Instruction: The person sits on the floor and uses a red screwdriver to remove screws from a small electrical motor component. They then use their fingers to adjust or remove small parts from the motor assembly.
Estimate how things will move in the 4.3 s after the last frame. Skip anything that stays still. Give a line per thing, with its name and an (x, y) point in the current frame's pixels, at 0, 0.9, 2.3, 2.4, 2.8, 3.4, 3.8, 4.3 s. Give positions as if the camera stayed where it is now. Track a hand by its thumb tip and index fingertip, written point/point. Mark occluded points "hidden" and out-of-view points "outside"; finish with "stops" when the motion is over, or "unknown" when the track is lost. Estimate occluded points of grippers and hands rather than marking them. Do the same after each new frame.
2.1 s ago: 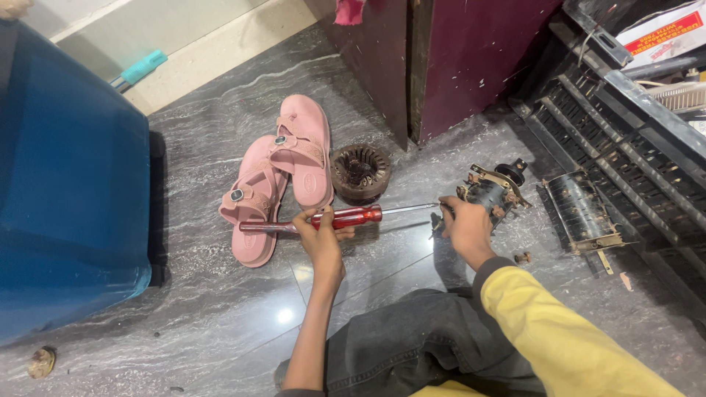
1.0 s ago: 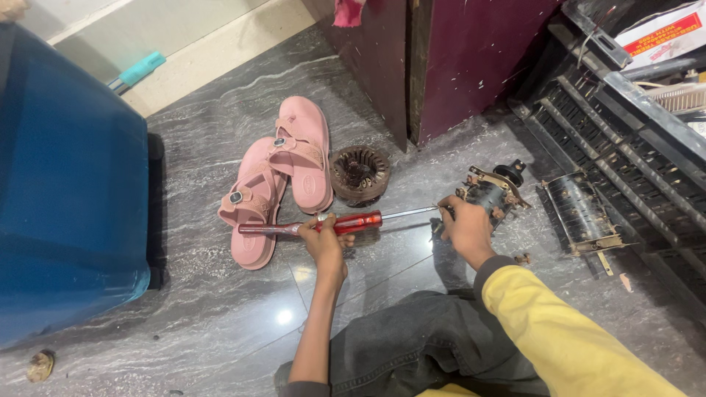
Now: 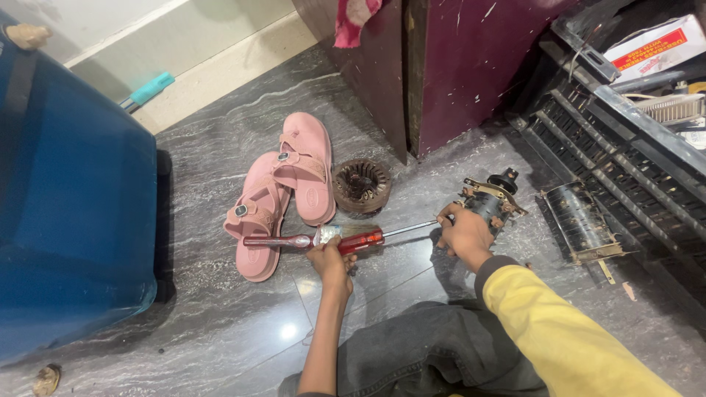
right hand: (439, 220)/(439, 221) (441, 225)/(439, 223) (451, 235)/(436, 222) (450, 238)/(437, 221) (448, 231)/(439, 220) (449, 235)/(436, 221) (446, 230)/(436, 222) (445, 230)/(435, 223)

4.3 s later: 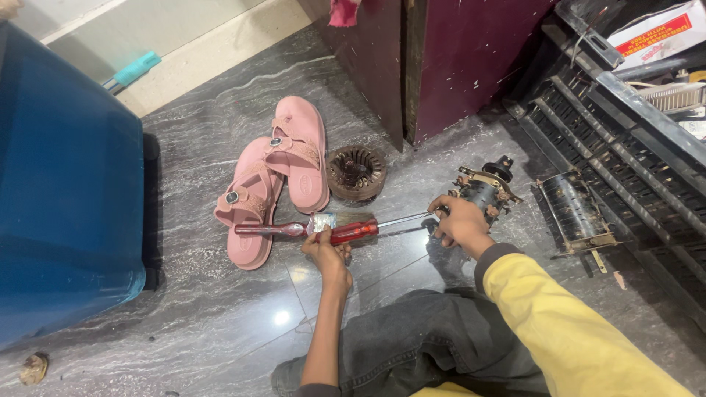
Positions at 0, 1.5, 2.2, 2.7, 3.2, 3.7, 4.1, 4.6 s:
red-handled screwdriver: (370, 227) (370, 227) (371, 215) (371, 207) stops
left hand: (326, 225)/(319, 233) (328, 224)/(319, 232) (320, 219)/(311, 204) (312, 208)/(309, 193) (310, 207)/(308, 193) stops
right hand: (439, 219)/(429, 211) (438, 215)/(432, 210) (439, 213)/(433, 208) (437, 214)/(443, 200) (437, 213)/(441, 213) (440, 211)/(445, 199) stops

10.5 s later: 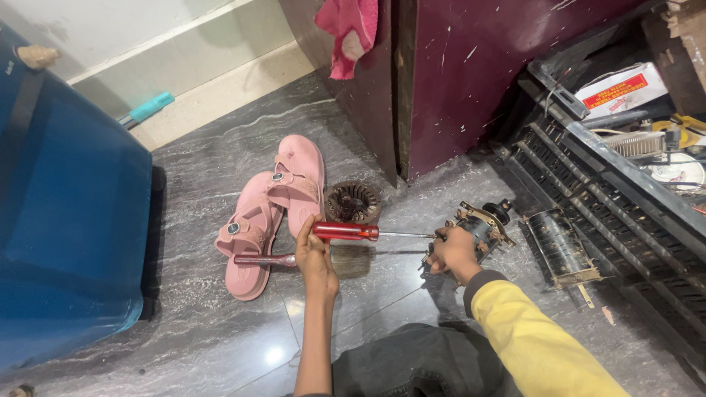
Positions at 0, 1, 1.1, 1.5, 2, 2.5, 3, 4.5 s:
left hand: (313, 227)/(312, 212) (308, 222)/(315, 214) (310, 225)/(312, 215) (313, 229)/(319, 213) (315, 228)/(319, 216) (316, 229)/(316, 215) (314, 224)/(317, 212) (312, 229)/(306, 225)

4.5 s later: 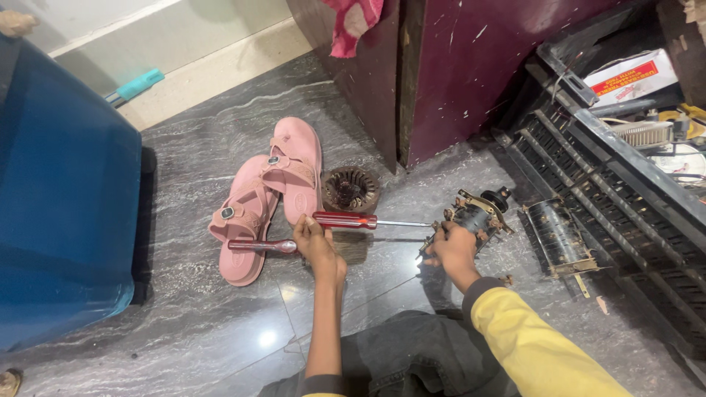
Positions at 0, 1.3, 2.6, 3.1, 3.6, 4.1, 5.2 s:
left hand: (308, 215)/(301, 211) (309, 207)/(305, 202) (309, 207)/(297, 204) (308, 204)/(299, 197) (311, 207)/(286, 205) (310, 205)/(300, 196) (304, 202)/(310, 195)

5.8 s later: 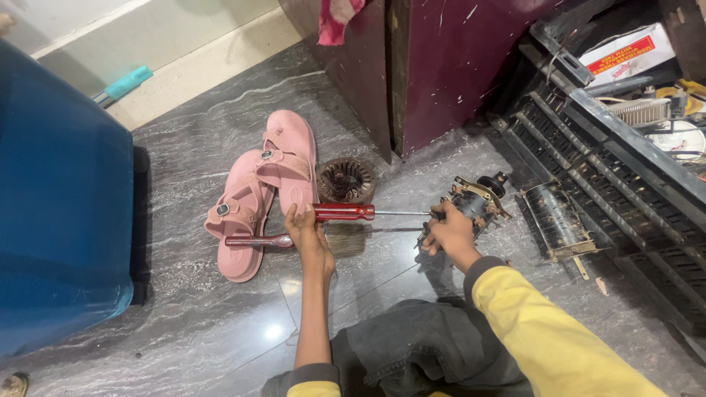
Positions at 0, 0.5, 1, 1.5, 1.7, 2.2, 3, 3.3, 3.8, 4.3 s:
red-handled screwdriver: (367, 212) (368, 211) (366, 217) (367, 221) (368, 221) (364, 232) (364, 220) (348, 203) (354, 223) (361, 244)
black cylindrical motor component with knob and copper terminals: (468, 207) (468, 207) (468, 207) (468, 208) (468, 207) (464, 210) (459, 210) (450, 218) stops
left hand: (309, 205)/(293, 201) (303, 206)/(298, 197) (307, 208)/(301, 211) (311, 219)/(296, 214) (308, 219)/(297, 213) (291, 220)/(308, 227) (288, 214)/(298, 215) (262, 195)/(280, 189) (400, 231)/(395, 227) (419, 291)/(421, 270)
right hand: (432, 224)/(431, 211) (431, 224)/(432, 211) (431, 224)/(430, 210) (431, 224)/(431, 210) (431, 223)/(431, 209) (429, 232)/(429, 218) (420, 245)/(430, 212) (434, 239)/(434, 239) (506, 272)/(516, 254) (488, 273)/(500, 252)

